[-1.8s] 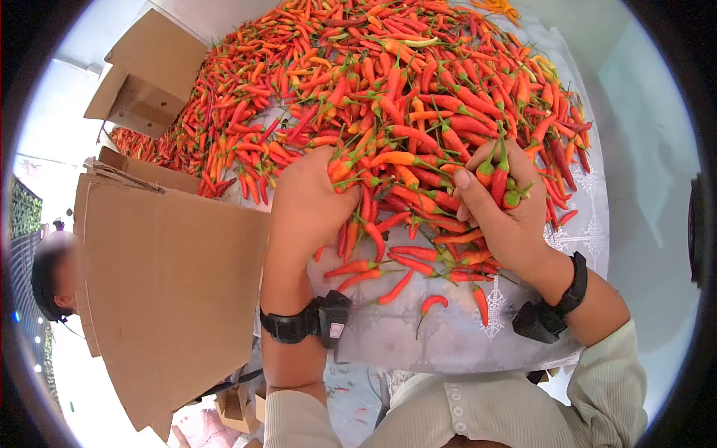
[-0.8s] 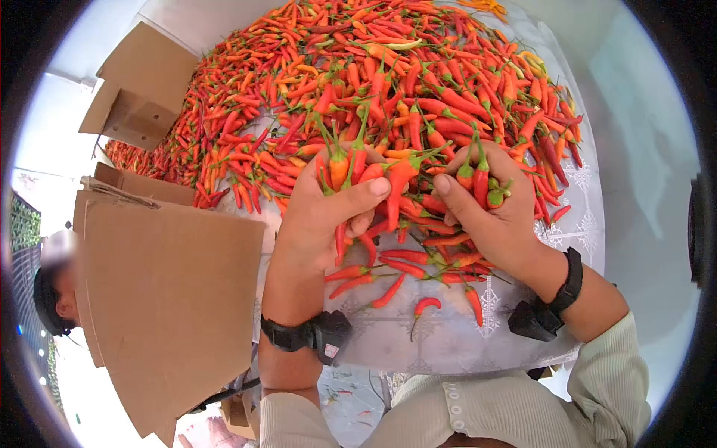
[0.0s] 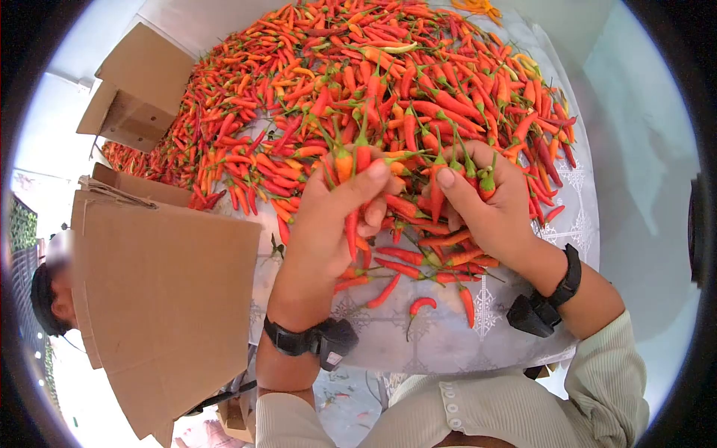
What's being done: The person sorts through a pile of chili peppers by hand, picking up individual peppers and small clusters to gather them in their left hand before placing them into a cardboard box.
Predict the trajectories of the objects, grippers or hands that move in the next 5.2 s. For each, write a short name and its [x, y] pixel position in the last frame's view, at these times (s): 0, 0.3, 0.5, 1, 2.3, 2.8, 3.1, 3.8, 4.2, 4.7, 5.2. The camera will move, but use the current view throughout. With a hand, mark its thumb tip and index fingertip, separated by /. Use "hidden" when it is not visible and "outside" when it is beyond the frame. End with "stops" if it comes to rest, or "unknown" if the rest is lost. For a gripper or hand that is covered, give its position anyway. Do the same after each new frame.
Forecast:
bunch of red and orange chilies: [351, 168] [357, 184] [379, 197] [372, 196] [323, 193] hidden hidden hidden hidden hidden hidden
small bunch of red chilies: [465, 181] [470, 177] [426, 157] [385, 151] hidden hidden hidden hidden hidden hidden hidden
heap of chili peppers: [353, 99] [353, 99] [353, 99] [353, 99] [353, 99] [353, 99] [353, 99] [353, 99] [353, 99] [374, 86] [380, 78]
left hand: [374, 166]/[376, 161] [343, 139]/[366, 133] [352, 134]/[395, 118] [339, 149]/[370, 126] [278, 150]/[315, 112] unknown
right hand: [436, 177]/[441, 175] [430, 171]/[438, 167] [383, 154]/[401, 132] [353, 158]/[391, 76] [450, 173]/[450, 161] [458, 189]/[456, 165] [462, 196]/[464, 170] [468, 198]/[470, 169] [454, 200]/[452, 171] [458, 195]/[459, 166] [464, 199]/[464, 175]

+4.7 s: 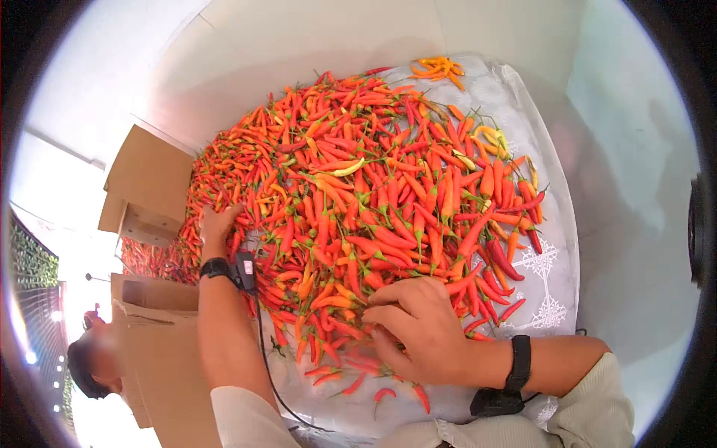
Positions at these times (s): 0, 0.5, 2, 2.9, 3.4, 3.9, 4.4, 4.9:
heap of chili peppers: [336, 202] [331, 201] [356, 213] [354, 254] [337, 256] [354, 261] stops
left hand: [240, 206]/[205, 207] [265, 208]/[237, 198] [240, 184]/[279, 183] [227, 259]/[227, 248] [262, 270]/[280, 256] [250, 312]/[243, 282] [257, 315]/[257, 312] [320, 320]/[309, 323]
right hand: [383, 332]/[375, 317] [386, 337]/[378, 326] [383, 311]/[382, 300] [405, 315]/[408, 304] [388, 292]/[378, 265] [402, 285]/[398, 267] [378, 333]/[358, 330] [380, 319]/[365, 313]

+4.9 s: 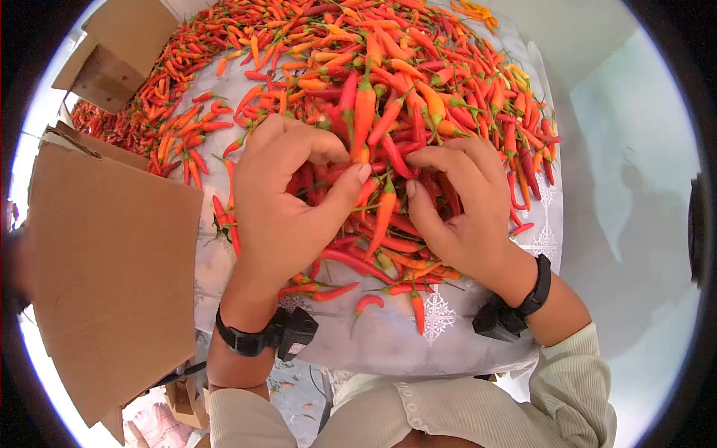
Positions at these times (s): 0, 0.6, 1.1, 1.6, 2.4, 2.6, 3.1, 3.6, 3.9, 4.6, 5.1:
bunch of short orange chilies: hidden hidden hidden hidden [327, 150] [327, 150] [272, 108] [225, 164] [258, 173] [199, 124] [193, 132]
orange and red chilies with green stems: [384, 215] [384, 215] [384, 215] [375, 227] [478, 165] [459, 168] [458, 170] [455, 171] stops
slim red chili: [395, 157] [422, 145] [454, 130] [460, 127] hidden hidden hidden hidden hidden hidden hidden
left hand: [348, 162]/[336, 159] [353, 212]/[331, 184] [345, 221]/[338, 173] [344, 188]/[326, 163] [245, 112]/[245, 117] [296, 131]/[285, 134] [275, 124]/[277, 110] [270, 137]/[259, 163] [310, 171]/[290, 177] [190, 108]/[213, 97] [183, 125]/[198, 108]
right hand: [423, 183]/[421, 160] [434, 174]/[445, 155] [459, 147]/[472, 133] [382, 251]/[386, 224] [459, 166]/[456, 137] [439, 164]/[436, 146] [431, 166]/[427, 152] [429, 169]/[426, 156] stops

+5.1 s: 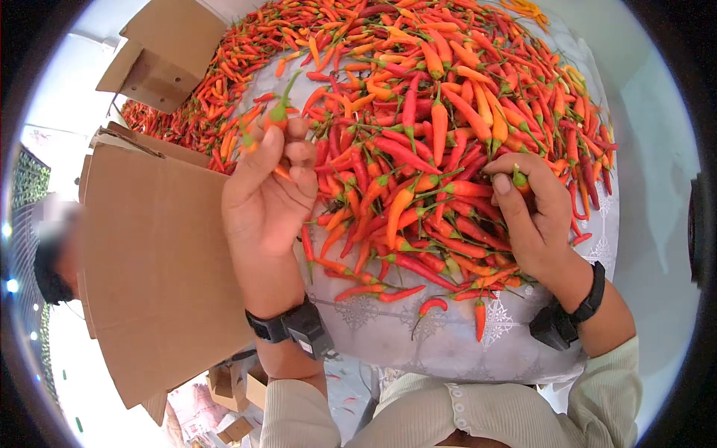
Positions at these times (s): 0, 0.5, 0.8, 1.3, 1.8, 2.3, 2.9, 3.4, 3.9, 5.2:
bunch of short orange chilies: [264, 134] [267, 139] [311, 150] [296, 149] [307, 147] [391, 210] [344, 161] [337, 175] [424, 238] [334, 159]
orange and red chilies with green stems: [521, 183] [522, 183] [522, 184] [521, 184] [525, 194] [559, 172] [540, 188] [586, 209] [582, 240] [559, 214]
long orange chili: [469, 115] [469, 115] [469, 115] [469, 115] [469, 115] [469, 115] [469, 115] [490, 141] [504, 216] hidden
left hand: [253, 127]/[268, 111] [293, 126]/[292, 129] [332, 146]/[318, 146] [319, 132]/[323, 121] [339, 120]/[329, 118] [440, 206]/[420, 150] [382, 136]/[364, 125] [400, 152]/[365, 123] [481, 263]/[472, 195] [389, 143]/[374, 140]
right hand: [498, 181]/[495, 168] [499, 181]/[493, 170] [499, 182]/[493, 171] [499, 183]/[495, 172] [499, 185]/[497, 171] [528, 154]/[530, 138] [500, 173]/[509, 150] [548, 172]/[563, 164] [543, 208]/[556, 197] [519, 188]/[524, 173]

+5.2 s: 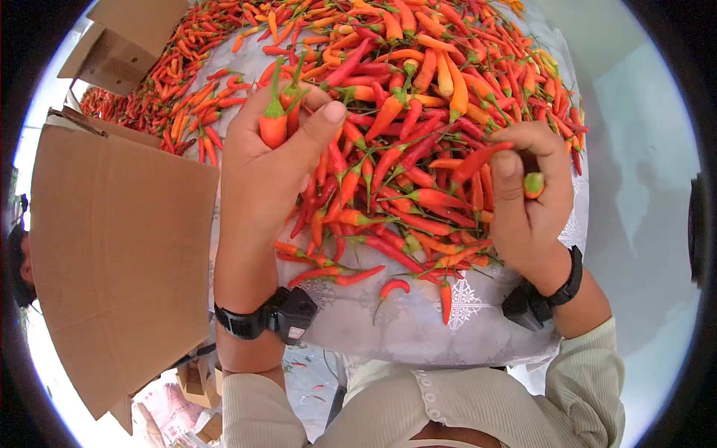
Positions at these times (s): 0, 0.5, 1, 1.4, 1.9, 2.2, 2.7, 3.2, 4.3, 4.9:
bunch of short orange chilies: [279, 125] [282, 127] [285, 129] [304, 162] [345, 171] [308, 147] [230, 127] [340, 206] [247, 109] [256, 120]
orange and red chilies with green stems: [533, 185] [525, 164] [477, 185] [475, 180] [499, 173] [497, 166] [454, 237] [498, 175] [424, 261] [506, 174]
right hand: [487, 157]/[493, 140] [488, 146]/[490, 129] [451, 183]/[443, 150] [452, 177]/[456, 151] [472, 166]/[468, 147] [467, 160]/[463, 144] [438, 244]/[439, 219] [468, 177]/[472, 152] [409, 263]/[408, 240] [469, 169]/[450, 160]

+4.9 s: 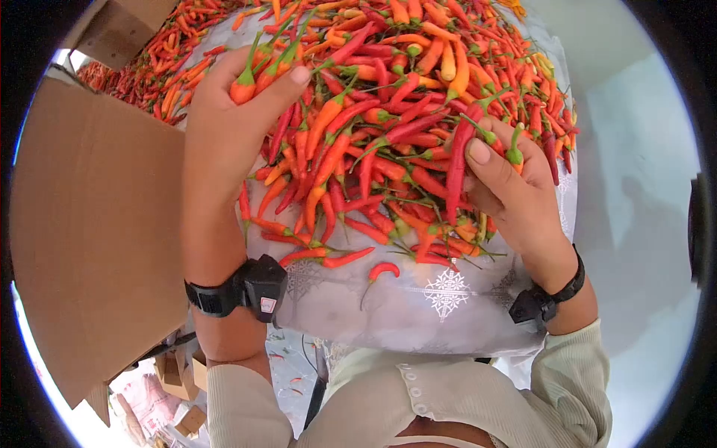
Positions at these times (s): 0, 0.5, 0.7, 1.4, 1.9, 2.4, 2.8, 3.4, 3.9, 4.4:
bunch of short orange chilies: [258, 85] [262, 87] [255, 87] [278, 96] [282, 100] [285, 101] [267, 90] [246, 82] [264, 89] [267, 93]
orange and red chilies with green stems: [506, 155] [585, 146] [575, 122] [446, 176] [429, 187] [547, 146] [563, 114] [468, 192] [531, 111] [543, 151]
long dark red chili: [458, 162] [531, 110] [523, 91] [505, 92] [505, 92] hidden hidden hidden hidden hidden
left hand: [304, 67]/[293, 64] [307, 69]/[292, 69] [303, 72]/[289, 67] [330, 84]/[312, 75] [336, 89]/[316, 82] [337, 89]/[319, 79] [317, 66]/[299, 70] [294, 57]/[277, 63] [313, 65]/[295, 66] [315, 70]/[296, 74]
right hand: [471, 146]/[451, 139] [562, 111]/[551, 96] [550, 94]/[544, 84] [446, 167]/[420, 127] [435, 178]/[420, 148] [521, 113]/[533, 87] [538, 87]/[551, 74] [435, 173]/[431, 153] [508, 95]/[511, 85] [514, 121]/[530, 96]

